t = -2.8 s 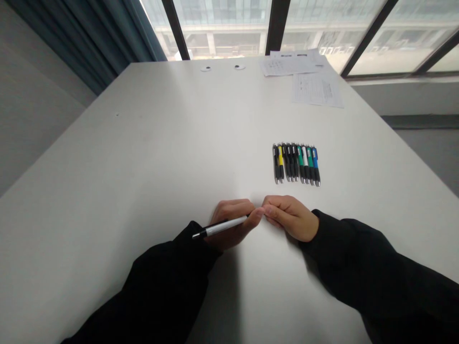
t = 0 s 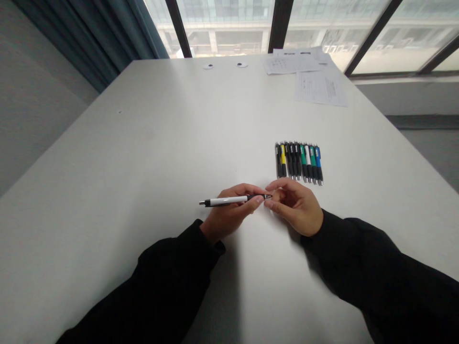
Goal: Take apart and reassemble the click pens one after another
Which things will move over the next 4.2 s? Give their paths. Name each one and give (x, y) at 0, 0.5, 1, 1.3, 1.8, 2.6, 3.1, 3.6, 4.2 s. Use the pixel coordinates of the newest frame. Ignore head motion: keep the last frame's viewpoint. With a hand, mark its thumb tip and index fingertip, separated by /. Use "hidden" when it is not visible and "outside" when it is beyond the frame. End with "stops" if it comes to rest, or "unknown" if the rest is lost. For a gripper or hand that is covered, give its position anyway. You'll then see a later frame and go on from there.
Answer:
white click pen barrel with black grip: (233, 200) (230, 192) (224, 187) (224, 187) (223, 187) (223, 186) (217, 183) (226, 187) (238, 184)
small silver pen tip cone: (269, 196) (269, 195) (271, 197) (265, 205) stops
small metal pen spring: hidden hidden (260, 192) (260, 190) (260, 190) (275, 195) (273, 200) (272, 205) (272, 205)
thin pen ink refill: hidden hidden hidden hidden hidden (258, 192) (252, 189) (261, 197) (284, 203)
left hand: (263, 198)/(264, 196) (259, 192)/(259, 195) (255, 189)/(250, 189) (254, 188)/(250, 187) (253, 187)/(249, 188) (253, 189)/(248, 190) (246, 184)/(243, 187) (257, 194)/(253, 195) (251, 196)/(236, 211)
right hand: (266, 203)/(267, 192) (266, 201)/(269, 196) (269, 202)/(269, 199) (268, 209)/(262, 206) (265, 209)/(262, 206) (277, 199)/(282, 206) (273, 211)/(280, 211) (271, 209)/(272, 200) (294, 221)/(298, 228)

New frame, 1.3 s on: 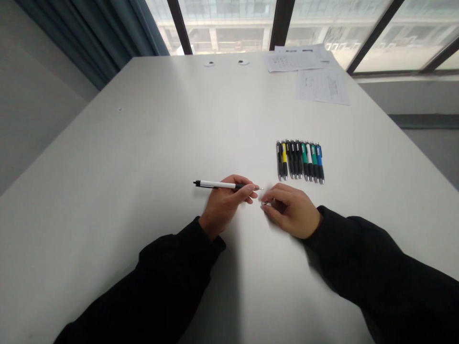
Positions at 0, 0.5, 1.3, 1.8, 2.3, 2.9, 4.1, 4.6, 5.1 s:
white click pen barrel with black grip: (224, 185) (223, 185) (223, 184) (217, 181) (227, 186) (238, 182) (252, 208) stops
small metal pen spring: (260, 188) (260, 188) (275, 194) (274, 199) (272, 203) stops
thin pen ink refill: hidden hidden (258, 191) (252, 188) (261, 196) (285, 202) (293, 213) stops
left hand: (255, 186)/(250, 186) (253, 186)/(250, 187) (253, 187)/(249, 189) (247, 183)/(243, 185) (258, 192)/(254, 194) (251, 195)/(236, 210) (233, 182)/(216, 195) stops
right hand: (268, 207)/(262, 205) (266, 208)/(262, 204) (278, 198)/(282, 205) (273, 210)/(281, 210) (271, 208)/(273, 199) (295, 220)/(298, 227) (332, 175)/(342, 198) stops

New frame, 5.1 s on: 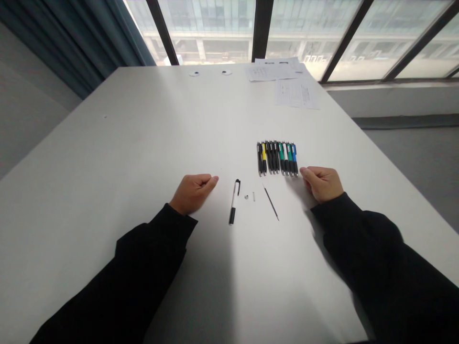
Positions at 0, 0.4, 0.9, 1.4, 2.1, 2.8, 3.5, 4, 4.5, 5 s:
white click pen barrel with black grip: (235, 201) (235, 201) (233, 202) (221, 200) (232, 226) (234, 225) (234, 224) (236, 221) stops
thin pen ink refill: (271, 203) (271, 203) (273, 215) (285, 205) (273, 193) (271, 193) (262, 206) (262, 207) (262, 212) (260, 206)
left hand: (216, 178)/(202, 191) (228, 201)/(233, 199) (227, 208)/(237, 216) (229, 202)/(229, 196) (246, 216)/(245, 220) (247, 219)/(246, 226) (249, 215)/(247, 221) (249, 215)/(247, 220) (249, 216)/(247, 223) (248, 213)/(247, 218)
right hand: (301, 169)/(310, 187) (285, 201)/(277, 197) (284, 210)/(272, 213) (286, 208)/(284, 206) (281, 187)/(282, 187) (275, 187)/(279, 190) (263, 212)/(260, 201) (262, 216)/(261, 201) (261, 209)/(266, 218) (259, 203)/(254, 189)

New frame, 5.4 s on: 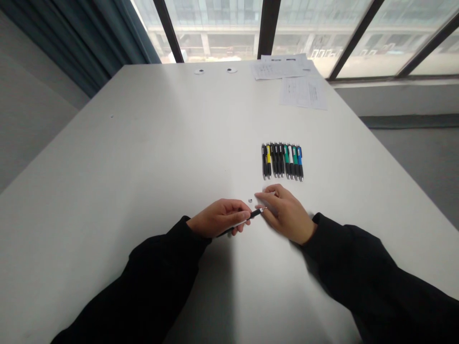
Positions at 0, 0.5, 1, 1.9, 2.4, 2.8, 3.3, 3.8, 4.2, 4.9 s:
small silver pen tip cone: (250, 201) (250, 201) (250, 201) (250, 201) (266, 198) (266, 202) (263, 205) (260, 208) (260, 206) hidden
right hand: (260, 206)/(256, 197) (271, 204)/(272, 200) (272, 207)/(271, 202) (261, 210)/(251, 195) (266, 202)/(264, 198) (265, 207)/(263, 203) (260, 211)/(259, 209) (259, 208)/(267, 215) (259, 206)/(263, 212) (256, 207)/(277, 219)

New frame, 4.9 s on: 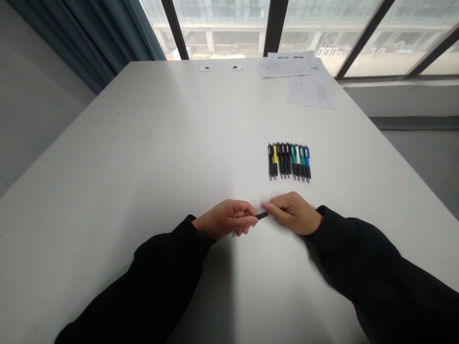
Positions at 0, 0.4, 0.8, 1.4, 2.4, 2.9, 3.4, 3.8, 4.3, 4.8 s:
white click pen barrel with black grip: (246, 222) (246, 221) (243, 193) (248, 207) (247, 209) (244, 197) (261, 161) (263, 159) (267, 159) (266, 162)
small silver pen tip cone: hidden hidden hidden (250, 243) (250, 244) hidden hidden hidden hidden (266, 179)
left hand: (260, 221)/(255, 224) (261, 221)/(255, 225) (240, 187)/(241, 177) (247, 196)/(246, 176) (246, 199)/(245, 179) (247, 189)/(242, 171) (262, 166)/(259, 161) (265, 163)/(262, 160) (269, 163)/(265, 162) (257, 174)/(257, 174)
right hand: (263, 208)/(284, 220) (262, 211)/(271, 218) (252, 219)/(262, 233) (250, 221)/(242, 229) (251, 223)/(246, 230) (244, 226)/(256, 234) (259, 181)/(263, 184) (261, 177)/(263, 182) (264, 177)/(265, 181) (269, 194)/(275, 198)

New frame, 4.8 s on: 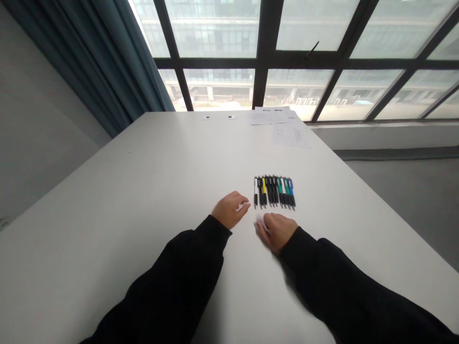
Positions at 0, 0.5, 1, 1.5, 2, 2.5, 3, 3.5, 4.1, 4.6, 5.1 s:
left hand: (248, 203)/(248, 203) (200, 335)/(219, 264) (211, 324)/(226, 257) stops
right hand: (260, 222)/(265, 226) (287, 313)/(275, 253) (285, 306)/(272, 248) (283, 307)/(272, 245) unknown

